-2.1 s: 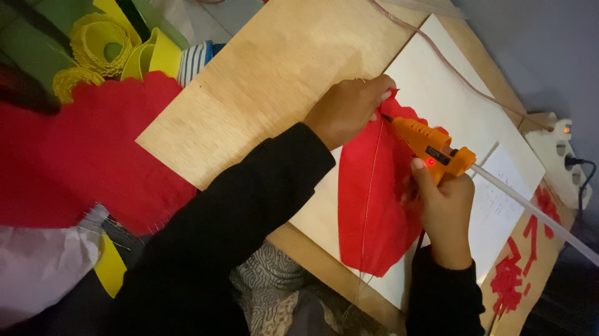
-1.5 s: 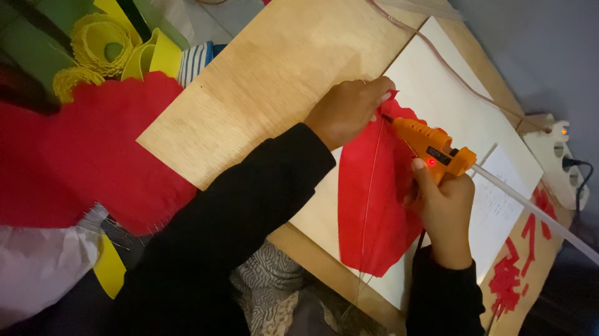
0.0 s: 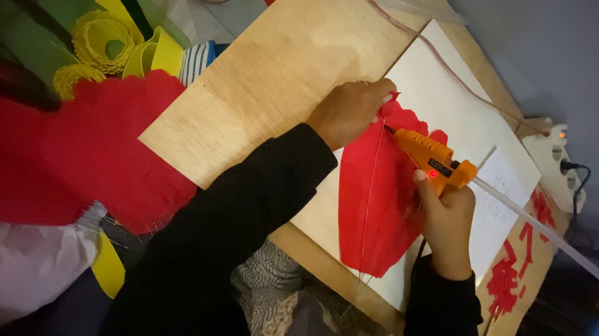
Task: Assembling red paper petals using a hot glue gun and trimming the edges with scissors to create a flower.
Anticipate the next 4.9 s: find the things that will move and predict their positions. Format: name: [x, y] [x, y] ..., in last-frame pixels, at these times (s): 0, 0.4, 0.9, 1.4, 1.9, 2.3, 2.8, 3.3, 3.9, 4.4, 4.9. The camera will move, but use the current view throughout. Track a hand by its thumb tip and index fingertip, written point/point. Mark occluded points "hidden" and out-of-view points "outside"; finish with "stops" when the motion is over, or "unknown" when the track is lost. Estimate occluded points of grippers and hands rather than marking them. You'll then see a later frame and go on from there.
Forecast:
orange hot glue gun: [435, 161] [435, 163] [435, 164] [430, 164] [435, 163] [430, 164] [432, 164] [435, 171] [435, 172] [432, 175] [432, 177]
right hand: [421, 180]/[424, 187] [422, 182]/[426, 188] [422, 181]/[424, 190] [420, 180]/[421, 189] [422, 179]/[425, 188] [416, 173]/[419, 184] [422, 181]/[424, 189] [414, 185]/[417, 194] [425, 184]/[426, 195] [419, 190]/[422, 199] [416, 191]/[417, 204]

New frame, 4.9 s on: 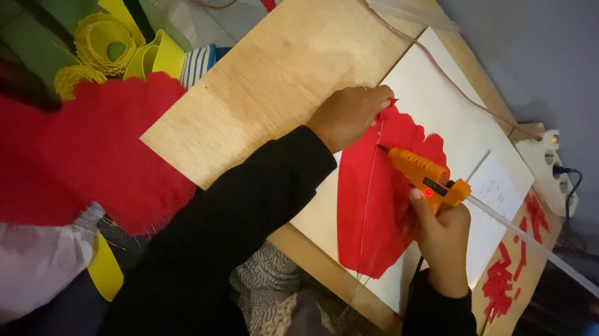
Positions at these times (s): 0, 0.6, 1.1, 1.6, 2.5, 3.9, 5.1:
orange hot glue gun: [429, 180] [489, 221] [491, 228] stops
red scalloped petal with wire ribs: [381, 195] [391, 193] [392, 200] [384, 195] [384, 194] [380, 195] [393, 200]
left hand: [389, 102]/[382, 112] [392, 111]/[395, 114] [398, 126]/[401, 120] [379, 114]/[389, 110] [374, 122]/[375, 121] [372, 160]/[389, 101] [363, 171]/[375, 150]
right hand: [412, 194]/[413, 207] [503, 226]/[468, 231] [413, 155]/[425, 129] [389, 135]/[393, 129] [378, 164]/[376, 153] [376, 148]/[379, 127] [488, 267]/[483, 292]

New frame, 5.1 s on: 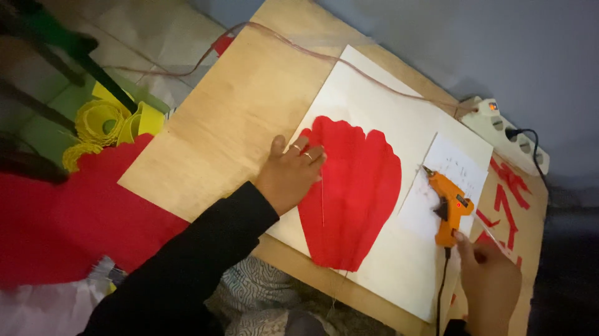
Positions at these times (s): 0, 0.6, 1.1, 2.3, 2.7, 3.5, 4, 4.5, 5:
orange hot glue gun: [452, 200] [457, 203] [481, 210] [491, 230] [467, 223] [362, 186] [353, 178] stops
red scalloped petal with wire ribs: [349, 191] [349, 191] [349, 188] [348, 189] [349, 189] [343, 186] [336, 185] stops
left hand: [318, 173]/[322, 152] [322, 167]/[313, 168] [333, 179]/[319, 157] [313, 154]/[311, 157] [315, 153]/[325, 157] [321, 141]/[318, 146] [321, 140]/[318, 141] [315, 138]/[313, 146] [315, 138]/[313, 144]
right hand: [459, 235]/[465, 261] [453, 234]/[455, 247] [475, 248]/[462, 216] [471, 274]/[469, 233] [448, 261]/[444, 229] [359, 203]/[363, 231] [355, 194]/[341, 199] [350, 189]/[340, 198] [354, 193]/[341, 204]

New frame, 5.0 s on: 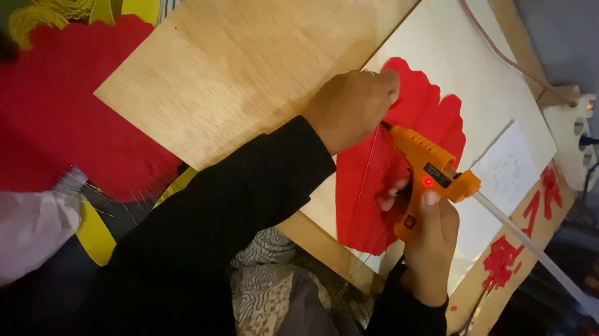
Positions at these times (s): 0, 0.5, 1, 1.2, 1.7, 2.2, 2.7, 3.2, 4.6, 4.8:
right hand: [431, 191]/[396, 190] [430, 191]/[397, 189] [427, 193]/[398, 190] [427, 190]/[396, 194] [426, 190]/[397, 196] [427, 192]/[403, 189] [425, 189]/[398, 196] [422, 189]/[395, 198] [425, 196]/[397, 202] [423, 196]/[396, 206]

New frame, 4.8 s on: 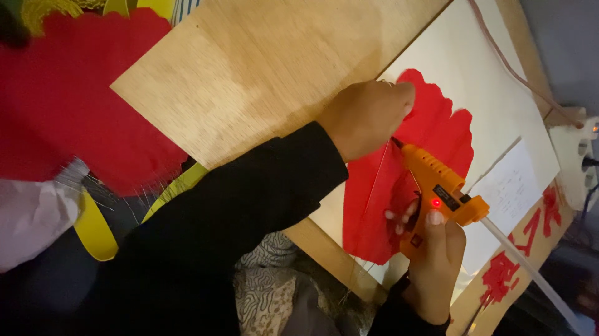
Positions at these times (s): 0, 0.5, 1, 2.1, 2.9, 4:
orange hot glue gun: [440, 191] [440, 196] [436, 193] [440, 199] [436, 199] [528, 216]
red scalloped petal with wire ribs: [399, 168] [399, 168] [398, 168] [399, 168] [399, 168] [412, 171]
left hand: [396, 106]/[390, 114] [396, 104]/[393, 114] [397, 107]/[396, 113] [398, 106]/[393, 114] [396, 107]/[394, 115] [404, 102]/[411, 94]
right hand: [436, 211]/[406, 219] [436, 217]/[409, 217] [431, 213]/[408, 214] [436, 220]/[413, 218] [431, 218]/[409, 219] [543, 231]/[512, 212]

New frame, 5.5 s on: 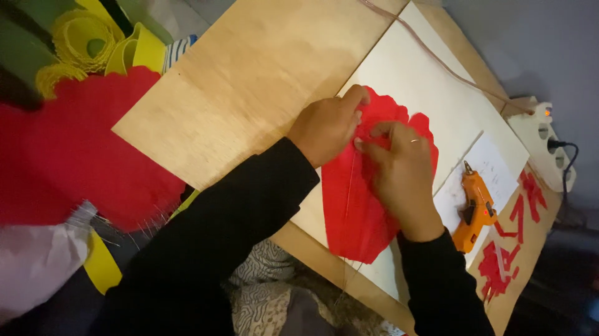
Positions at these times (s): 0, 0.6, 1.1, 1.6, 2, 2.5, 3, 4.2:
red scalloped petal with wire ribs: [371, 175] [373, 177] [373, 177] [378, 180] [391, 182] [400, 194] stops
small red strip: hidden hidden hidden hidden hidden [540, 231] [532, 222] [434, 301]
left hand: [357, 115]/[363, 103] [355, 139]/[364, 110] [349, 154]/[371, 106] [345, 153]/[367, 123] [358, 152]/[376, 136] [343, 255]/[323, 249] [311, 273]/[300, 270] [413, 277]/[405, 284]
right hand: [361, 146]/[367, 147] [395, 169]/[365, 147] [394, 156]/[371, 125] [396, 184]/[366, 170] [495, 327]/[487, 333] [516, 331]/[511, 325] [521, 229]/[517, 238] [420, 295]/[418, 295]

